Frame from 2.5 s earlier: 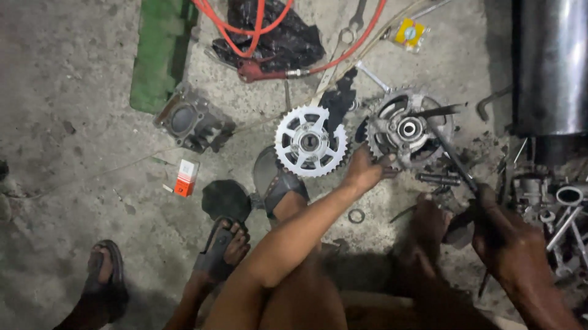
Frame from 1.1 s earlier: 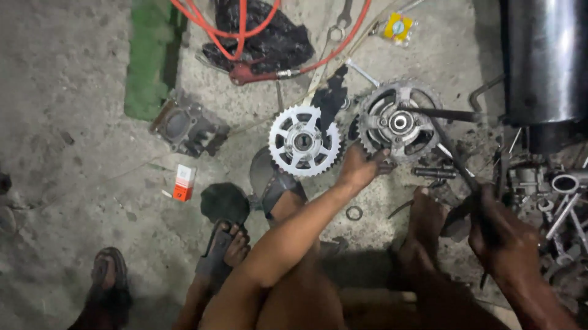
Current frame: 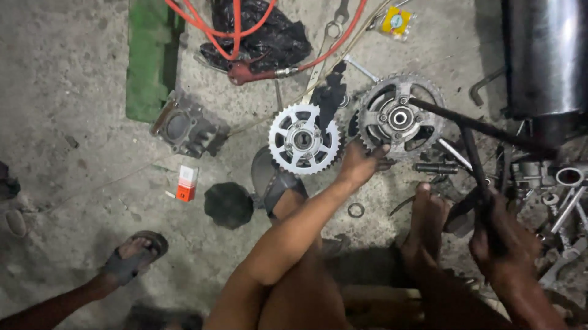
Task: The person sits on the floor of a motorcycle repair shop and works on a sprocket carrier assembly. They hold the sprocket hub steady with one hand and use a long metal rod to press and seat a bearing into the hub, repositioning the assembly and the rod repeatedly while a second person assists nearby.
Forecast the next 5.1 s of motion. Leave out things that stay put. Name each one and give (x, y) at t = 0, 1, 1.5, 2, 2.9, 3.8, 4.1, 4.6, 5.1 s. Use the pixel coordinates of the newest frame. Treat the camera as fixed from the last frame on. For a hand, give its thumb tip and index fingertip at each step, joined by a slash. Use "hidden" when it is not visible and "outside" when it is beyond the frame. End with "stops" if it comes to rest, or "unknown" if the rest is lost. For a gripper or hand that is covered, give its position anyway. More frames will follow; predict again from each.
long dark T-handle metal rod: (478, 169) (466, 177) (450, 175) (471, 175) (476, 172) (456, 168) (445, 163) (452, 161) (518, 157)
left hand: (385, 149)/(381, 146) (385, 150)/(375, 144) (384, 148)/(379, 143) (384, 149)/(378, 142) (388, 149)/(378, 146) (388, 145)/(381, 137) (384, 145)/(381, 136) (383, 146)/(377, 140) (369, 177)/(369, 166)
right hand: (475, 225)/(478, 197) (471, 228)/(473, 207) (463, 227)/(465, 195) (463, 219)/(471, 190) (470, 224)/(482, 195) (468, 225)/(469, 200) (456, 224)/(460, 190) (452, 216)/(461, 187) (504, 214)/(509, 199)

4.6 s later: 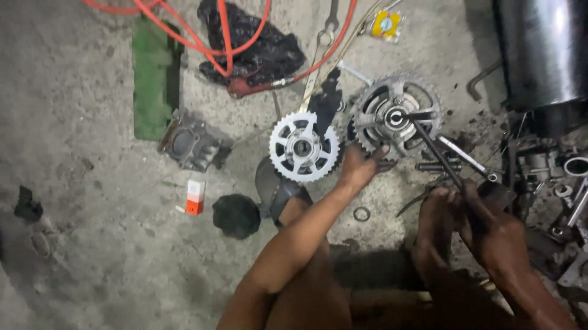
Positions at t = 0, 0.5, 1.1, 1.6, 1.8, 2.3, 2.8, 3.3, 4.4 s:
large worn grey sprocket with hub: (396, 117) (399, 122) (399, 122) (408, 100) (438, 79) (462, 76) stops
shiny silver sprocket with hub: (303, 148) (303, 148) (307, 151) (310, 150) (316, 153) (337, 164) (397, 155) (403, 141) (399, 145)
long dark T-handle metal rod: (441, 158) (521, 148) (531, 172) stops
black cloth rag: (325, 103) (325, 103) (325, 103) (325, 103) (325, 103) (325, 103) (339, 112) (290, 102) (258, 124)
left hand: (386, 148)/(380, 141) (370, 179)/(371, 168) (271, 151)/(261, 145) (280, 151)/(283, 148) (285, 154)/(287, 148) (329, 179)/(314, 152) (354, 138)/(347, 122) (302, 119)/(285, 101) (358, 141)/(375, 147)
right hand: (461, 215)/(467, 184) (521, 210)/(525, 193) (452, 173)/(463, 156) (444, 116)/(443, 111) (471, 103)/(472, 104) (379, 180)/(379, 151) (423, 154)/(441, 137) (432, 160)/(439, 152) (389, 227)/(371, 210)

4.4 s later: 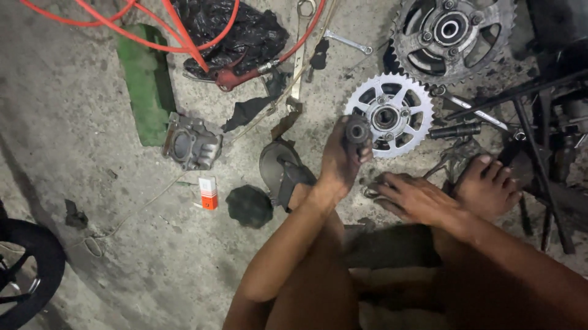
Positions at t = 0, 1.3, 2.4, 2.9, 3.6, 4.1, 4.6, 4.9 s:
shiny silver sprocket with hub: (389, 116) (375, 118) (376, 119) (377, 117) stops
long dark T-handle metal rod: (535, 151) (535, 151) (535, 151) (535, 151) (535, 151) (535, 151) (507, 154) (515, 167)
small round steel bearing: (357, 132) (377, 122) (375, 122) (376, 120) (378, 122) stops
left hand: (342, 118)/(362, 122) (335, 123)/(333, 117) (365, 137)/(356, 117) (375, 134)/(375, 109) (393, 160)/(371, 109) (392, 161)/(376, 111) (384, 135)/(368, 114) (388, 134)/(374, 116)
right hand: (394, 202)/(372, 187) (378, 138)/(381, 100) (379, 135)/(380, 103) (437, 129)/(441, 110) (511, 141)/(513, 137) (513, 145)/(515, 141) (531, 163)/(558, 164) (531, 187)/(540, 184)

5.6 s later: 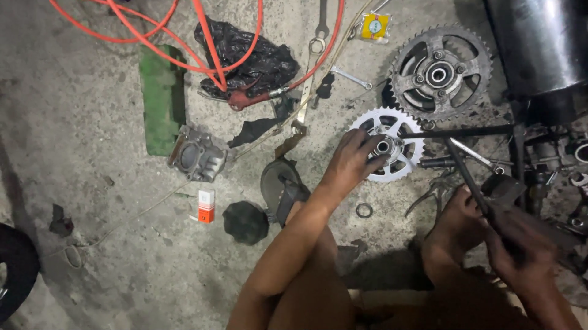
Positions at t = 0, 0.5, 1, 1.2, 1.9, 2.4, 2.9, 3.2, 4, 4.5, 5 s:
long dark T-handle metal rod: (471, 183) (424, 187) (412, 185) (407, 184) (402, 185) (407, 181) (397, 185) (409, 188) (403, 182) (412, 180) (417, 188)
left hand: (386, 159)/(382, 137) (373, 159)/(374, 144) (376, 167)/(355, 129) (380, 166)/(336, 124) (377, 165)/(329, 124) (378, 165)/(331, 126) stops
right hand: (490, 232)/(490, 214) (478, 239)/(475, 211) (490, 244)/(474, 218) (485, 246)/(467, 213) (489, 251)/(471, 217) (485, 241)/(476, 209) (467, 241)/(455, 208) (490, 254)/(474, 223) (467, 238)/(455, 209) (476, 241)/(466, 204) (478, 245)/(461, 217)

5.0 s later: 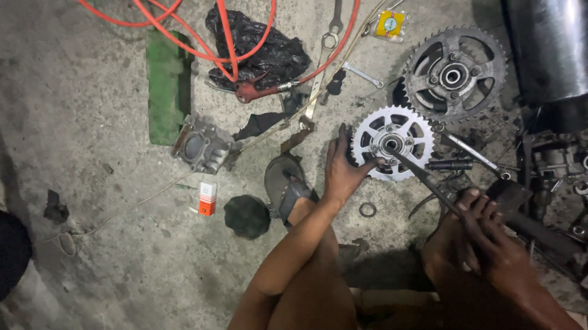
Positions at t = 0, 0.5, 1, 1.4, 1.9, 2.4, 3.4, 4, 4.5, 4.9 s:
shiny silver sprocket with hub: (392, 143) (393, 142) (394, 141) (394, 141) (396, 139) (394, 137) (410, 202) (434, 106) (437, 102) (434, 101)
long dark T-handle metal rod: (435, 190) (439, 180) (435, 184) (443, 181) (430, 184) (442, 179) outside (487, 200) (493, 224) (475, 202)
left hand: (384, 163)/(341, 123) (384, 163)/(340, 123) (384, 161)/(341, 121) (386, 162)/(341, 121) (384, 160)/(341, 121) (384, 158)/(341, 119) (354, 140)/(333, 101) (399, 119)/(382, 118) (407, 127)/(390, 118) (405, 127)/(390, 122)
right hand: (479, 248)/(464, 219) (469, 238)/(465, 203) (471, 235)/(463, 209) (471, 231)/(466, 203) (468, 240)/(459, 215) (475, 244)/(472, 209) outside (470, 240)/(478, 222) (477, 275)/(487, 260) (463, 259)/(480, 236)

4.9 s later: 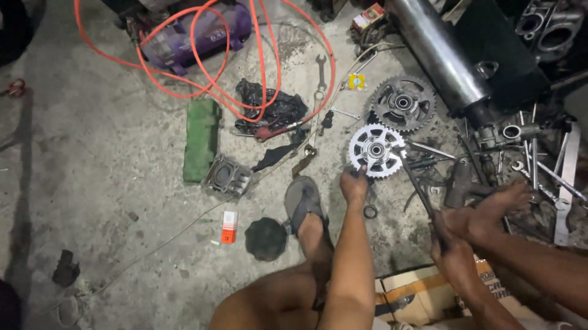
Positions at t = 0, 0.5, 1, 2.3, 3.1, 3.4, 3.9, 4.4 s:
long dark T-handle metal rod: (420, 191) (424, 190) (424, 193) (409, 161) (406, 161) (413, 160) (417, 170) (412, 170)
right hand: (434, 237)/(435, 213) (441, 236)/(441, 214) (440, 240)/(441, 219) (426, 203)/(425, 192) (429, 192)/(428, 178) (432, 197)/(432, 182) (428, 211)/(429, 196) (425, 208)/(427, 193)

